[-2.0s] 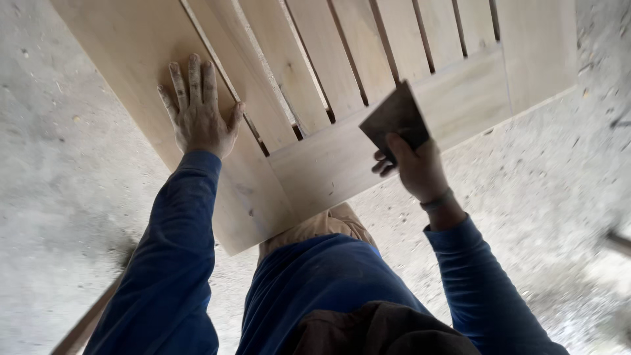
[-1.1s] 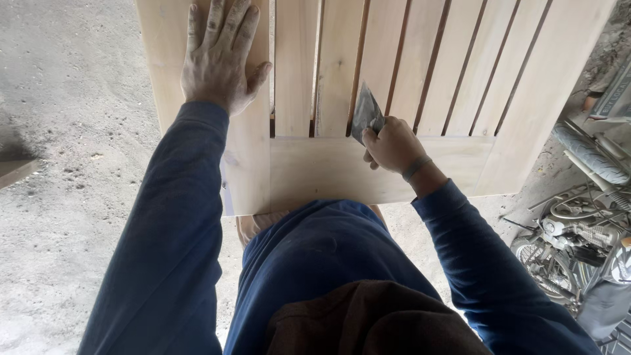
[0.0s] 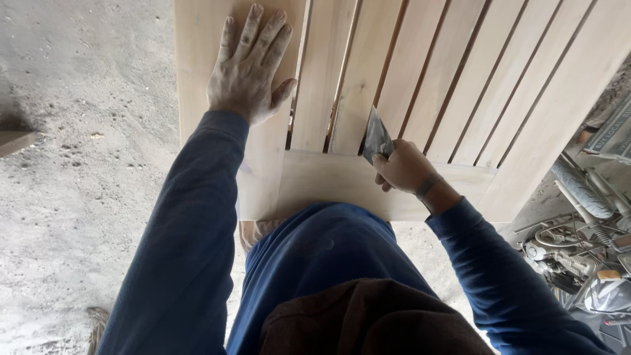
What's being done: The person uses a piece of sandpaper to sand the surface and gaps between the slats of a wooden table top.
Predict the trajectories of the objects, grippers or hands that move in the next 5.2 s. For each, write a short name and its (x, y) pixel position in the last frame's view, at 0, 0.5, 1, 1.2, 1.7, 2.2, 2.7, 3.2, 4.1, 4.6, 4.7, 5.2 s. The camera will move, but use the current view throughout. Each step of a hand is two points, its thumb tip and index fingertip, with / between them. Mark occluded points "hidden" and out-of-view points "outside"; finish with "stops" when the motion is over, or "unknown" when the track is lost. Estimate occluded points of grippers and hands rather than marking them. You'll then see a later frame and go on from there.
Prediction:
dark folded sandpaper piece: (377, 137) (376, 134) (380, 140) (382, 142) (386, 148) (392, 146) (383, 146) (392, 142) (425, 150) (417, 149) stops
left hand: (298, 80)/(287, 23) (297, 77)/(287, 20) (398, 140)/(410, 128) (426, 130)/(401, 135) (429, 116)/(400, 135) (433, 119)/(399, 133) (427, 113)/(395, 128) (424, 109)/(396, 125) (453, 133)/(431, 130) (443, 134)/(422, 133) (444, 133)/(423, 132) (441, 132)/(431, 123)
right hand: (377, 157)/(378, 168) (376, 155)/(378, 166) (378, 156)/(378, 172) (374, 153)/(375, 165) (373, 152)/(379, 163) (381, 150)/(383, 163) (371, 146)/(371, 156) (382, 152)/(383, 163) (413, 152)/(409, 169) (407, 154)/(408, 170) (408, 154)/(409, 171) (414, 153)/(415, 169)

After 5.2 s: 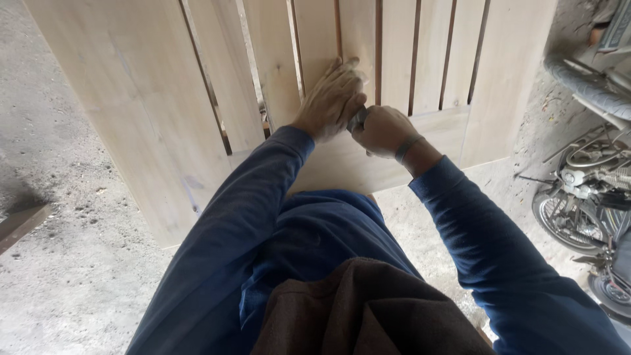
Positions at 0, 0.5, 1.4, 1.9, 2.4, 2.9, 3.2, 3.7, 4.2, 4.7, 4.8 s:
dark folded sandpaper piece: (358, 117) (361, 116) (362, 124) (394, 87) (399, 108) (389, 111) (388, 114) (388, 109) (388, 107) (392, 112) (393, 110)
left hand: (366, 94)/(361, 88) (365, 93)/(360, 90) (367, 98)/(359, 97) (343, 94)/(341, 68) (330, 131)/(332, 122) (384, 100)/(406, 79) (387, 92)/(390, 92) (384, 91)/(388, 87) (385, 87)/(395, 77) (388, 97)/(400, 82) (389, 97)/(400, 83)
right hand: (357, 124)/(365, 139) (356, 128)/(362, 139) (354, 135)/(363, 149) (391, 116)/(394, 127) (397, 124)/(403, 145) (390, 124)/(394, 138) (392, 124)/(399, 141) (388, 126)/(397, 138) (391, 117)/(401, 127) (395, 124)/(403, 138) (395, 125)/(402, 137)

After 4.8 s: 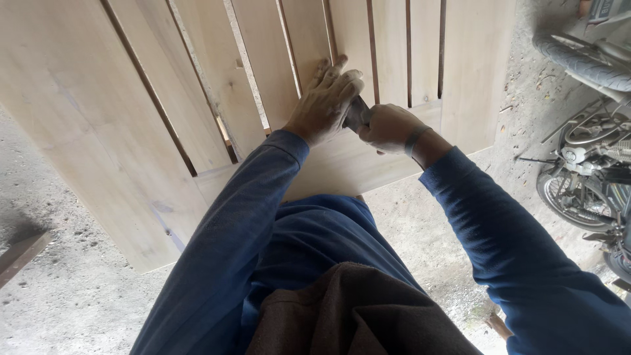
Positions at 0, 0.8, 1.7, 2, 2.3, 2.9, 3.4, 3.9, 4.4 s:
dark folded sandpaper piece: (356, 113) (356, 110) (356, 98) (415, 86) (436, 127) (400, 102) stops
left hand: (352, 100)/(359, 85) (352, 103)/(357, 83) (350, 96)/(360, 69) (331, 96)/(332, 66) (342, 170)/(351, 132) (414, 69)/(407, 64) (412, 68)/(393, 88) (414, 64)/(397, 88) (413, 64)/(398, 87)
right hand: (360, 129)/(369, 140) (358, 130)/(370, 142) (350, 121)/(357, 128) (405, 120)/(408, 129) (427, 144)/(425, 156) (392, 111)/(399, 124) (389, 120)/(401, 131) (389, 117)/(398, 126) (391, 119)/(394, 123)

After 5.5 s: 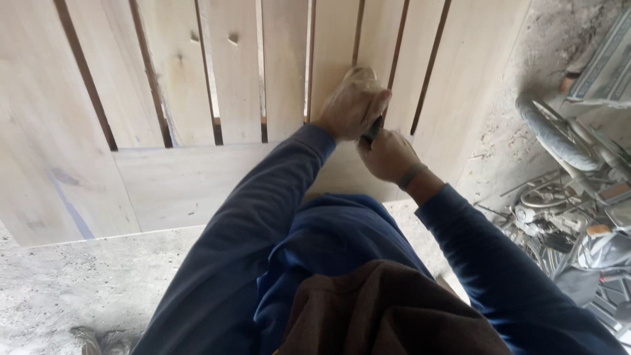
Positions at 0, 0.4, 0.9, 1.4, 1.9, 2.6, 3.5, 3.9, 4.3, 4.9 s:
dark folded sandpaper piece: (373, 127) (370, 133) (372, 136) (375, 136) (376, 132) (373, 140) (376, 135) (376, 133) (366, 121) (373, 123)
left hand: (390, 91)/(372, 110) (386, 94)/(368, 116) (384, 95)/(371, 113) (388, 100)/(374, 118) (387, 95)/(373, 114) (387, 106)/(371, 120) (392, 97)/(372, 117) (392, 93)/(377, 109) (173, 107)/(169, 80) (114, 160)/(76, 136)
right hand: (361, 142)/(368, 147) (358, 146)/(363, 154) (358, 150)/(362, 151) (356, 150)/(357, 153) (360, 151)/(362, 157) (362, 161)/(364, 162) (355, 148)/(359, 163) (354, 152)/(364, 164) (359, 145)/(361, 166) (372, 146)/(374, 163)

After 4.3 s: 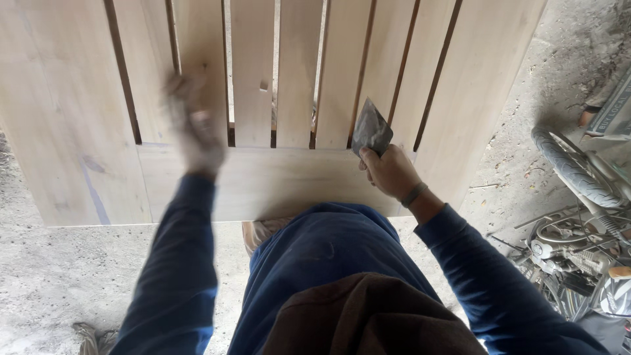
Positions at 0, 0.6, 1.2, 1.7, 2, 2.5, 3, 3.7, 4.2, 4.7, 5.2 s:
left hand: (194, 103)/(193, 80) (137, 146)/(108, 123) (136, 149)/(106, 124) (137, 149)/(108, 124) (136, 150)/(106, 126) (134, 148)/(102, 121) (137, 149)/(107, 124) (137, 149)/(109, 124) (136, 147)/(106, 123) (136, 148)/(106, 124) (267, 141)/(252, 126)

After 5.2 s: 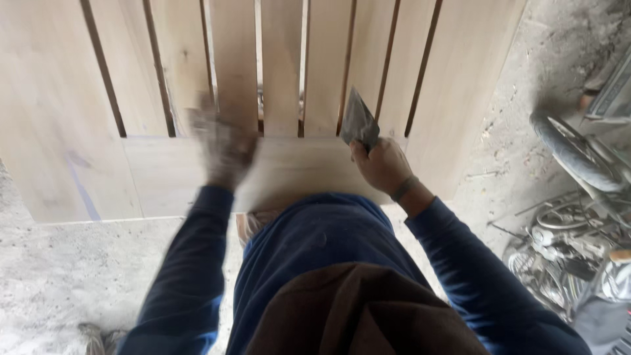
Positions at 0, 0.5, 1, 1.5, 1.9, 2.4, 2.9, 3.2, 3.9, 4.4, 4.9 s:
dark folded sandpaper piece: (359, 120) (355, 124) (350, 124) (399, 116) (392, 120) (403, 133) (399, 139) (402, 131) (402, 129) (409, 115) (398, 128)
left hand: (254, 134)/(238, 119) (280, 136)/(264, 102) (281, 135)/(264, 103) (280, 135)/(265, 102) (287, 131)/(270, 100) (436, 102)/(405, 117) (432, 109)/(404, 122) (423, 93)/(396, 115) (425, 91)/(400, 111) (439, 74)/(414, 92) (425, 92)/(402, 109)
right hand: (355, 142)/(359, 156) (352, 145)/(357, 163) (349, 146)/(354, 166) (391, 136)/(390, 151) (382, 140)/(381, 155) (383, 140)/(381, 158) (380, 142)/(380, 150) (381, 138)/(383, 152) (384, 139)/(383, 152) (396, 120)/(397, 137) (386, 138)/(390, 149)

